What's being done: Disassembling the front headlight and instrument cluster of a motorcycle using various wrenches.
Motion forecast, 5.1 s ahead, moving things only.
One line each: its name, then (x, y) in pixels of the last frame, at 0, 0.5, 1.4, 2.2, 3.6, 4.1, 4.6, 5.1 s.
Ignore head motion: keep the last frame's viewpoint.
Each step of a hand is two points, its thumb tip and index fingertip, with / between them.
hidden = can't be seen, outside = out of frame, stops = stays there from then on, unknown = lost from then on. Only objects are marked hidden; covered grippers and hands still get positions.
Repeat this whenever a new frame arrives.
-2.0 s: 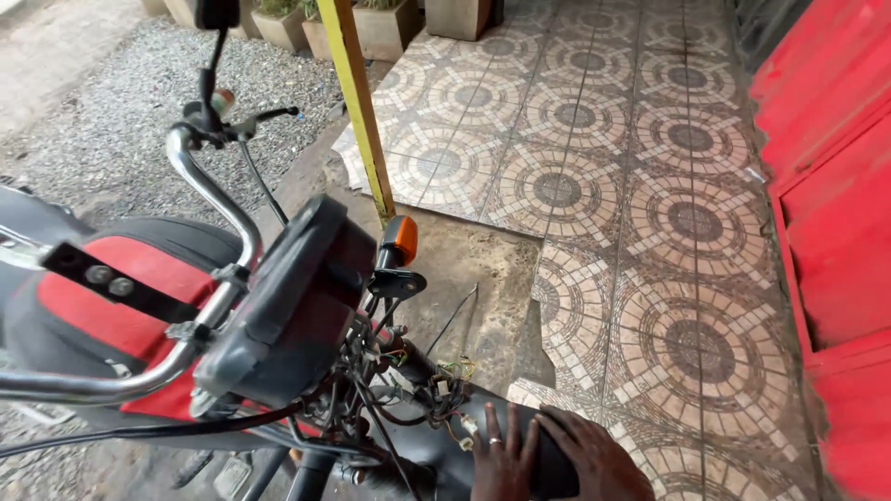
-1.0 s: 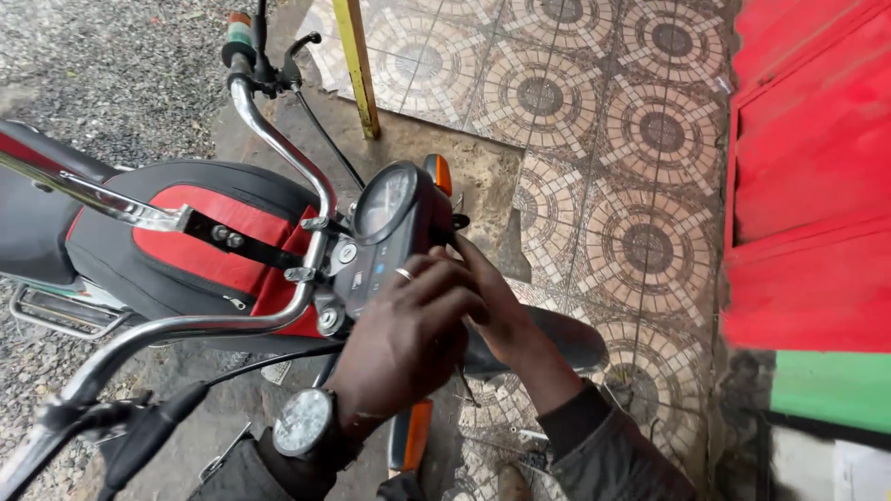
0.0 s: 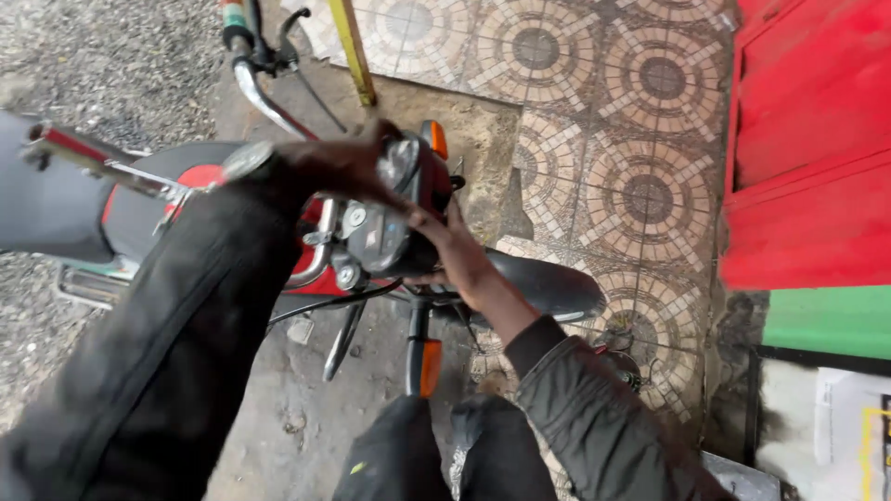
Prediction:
black speedometer instrument cluster: (401, 206) (383, 200) (382, 196) (381, 199) (374, 196) (376, 193) (366, 188) (362, 187)
left hand: (427, 226)/(395, 142) (363, 235)/(386, 139) (345, 197)/(361, 119) (353, 199)/(378, 128) (360, 136)/(398, 135) (371, 127)/(402, 141) (347, 132)/(389, 142) (346, 129)/(387, 145)
right hand: (404, 206)/(442, 185) (374, 192)/(427, 201) (324, 222)/(423, 229) (330, 226)/(421, 256) (337, 215)/(382, 271) (326, 196)/(369, 249) (322, 203)/(361, 238) (312, 194)/(351, 233)

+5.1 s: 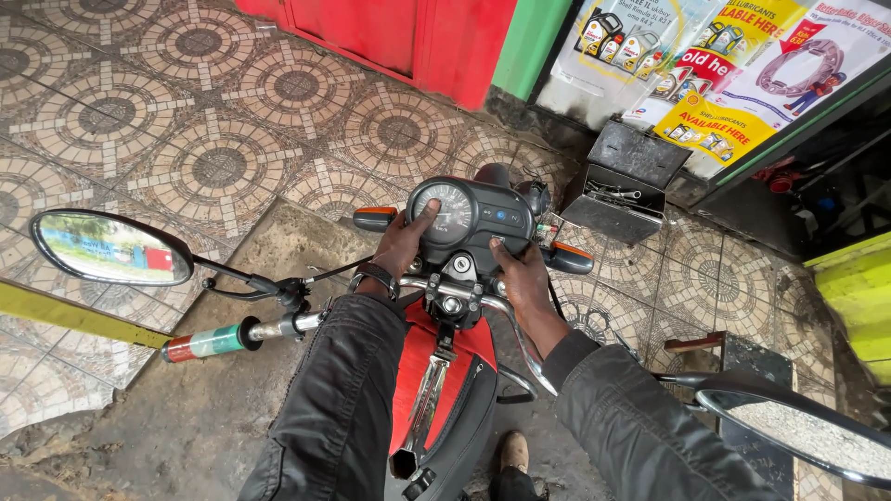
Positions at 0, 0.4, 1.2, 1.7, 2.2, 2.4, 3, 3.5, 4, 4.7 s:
black speedometer instrument cluster: (469, 218) (473, 214) (496, 192) (492, 189) (485, 189) (487, 187) (491, 186) (488, 187) stops
left hand: (437, 201)/(415, 211) (432, 195)/(409, 204) (426, 190)/(433, 199) (449, 247)/(441, 229) (466, 256)/(468, 248) (465, 247)/(466, 239) (458, 245)/(456, 237) (460, 250)/(453, 229) (449, 241)/(441, 223) (462, 252)/(455, 249)
right hand: (488, 236)/(504, 236) (495, 219)/(519, 216) (537, 187)/(533, 205) (541, 190)/(526, 204) (534, 192)/(523, 206) (534, 188)/(523, 205) (537, 195)/(523, 207) (535, 196)/(521, 212) (519, 198)/(509, 210) (532, 198)/(515, 211)

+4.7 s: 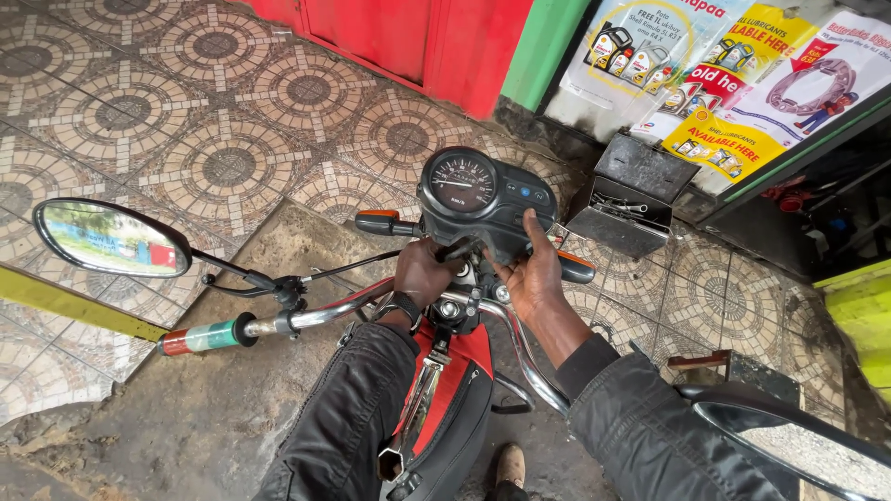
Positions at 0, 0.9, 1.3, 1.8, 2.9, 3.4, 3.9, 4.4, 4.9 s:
black speedometer instrument cluster: (487, 200) (508, 196) (511, 195) (519, 188) (547, 192) (634, 179) (661, 215) (664, 247) (692, 256)
left hand: (463, 262)/(457, 259) (453, 268)/(455, 255) (441, 263)/(452, 245) (439, 232)/(448, 213) (493, 212)/(484, 171) (554, 194)/(547, 162) (577, 224)/(568, 167) (601, 258)/(572, 187) (651, 279)/(608, 195)
right hand: (534, 211)/(517, 223) (557, 214)/(535, 220) (563, 212)/(537, 215) (570, 210)/(536, 215) (604, 199)/(598, 199) (738, 222)/(692, 202) (749, 256)/(735, 200) (726, 283)/(717, 219) (773, 286)/(753, 216)

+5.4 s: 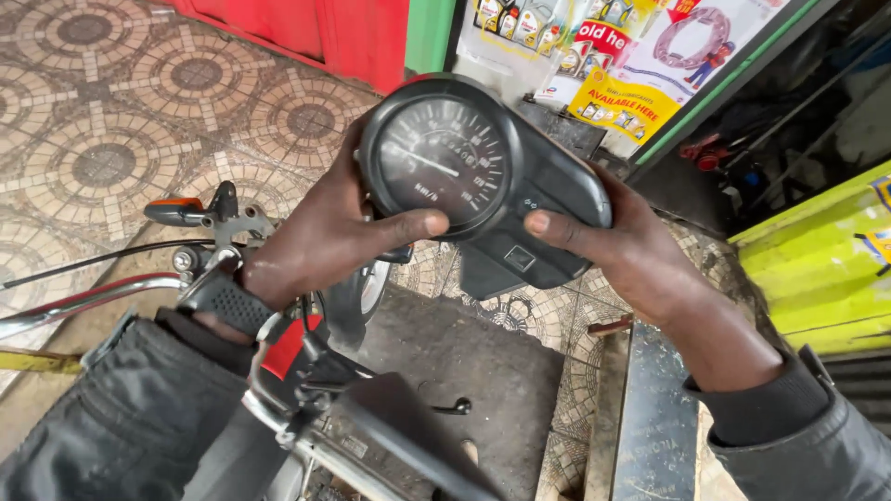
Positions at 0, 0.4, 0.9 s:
black speedometer instrument cluster: (484, 181) (586, 194) (542, 215)
left hand: (444, 221)/(408, 114) (593, 214)/(525, 141) (531, 223)/(510, 187)
right hand: (535, 221)/(534, 167) (619, 218)/(620, 184) (572, 227)/(558, 220)

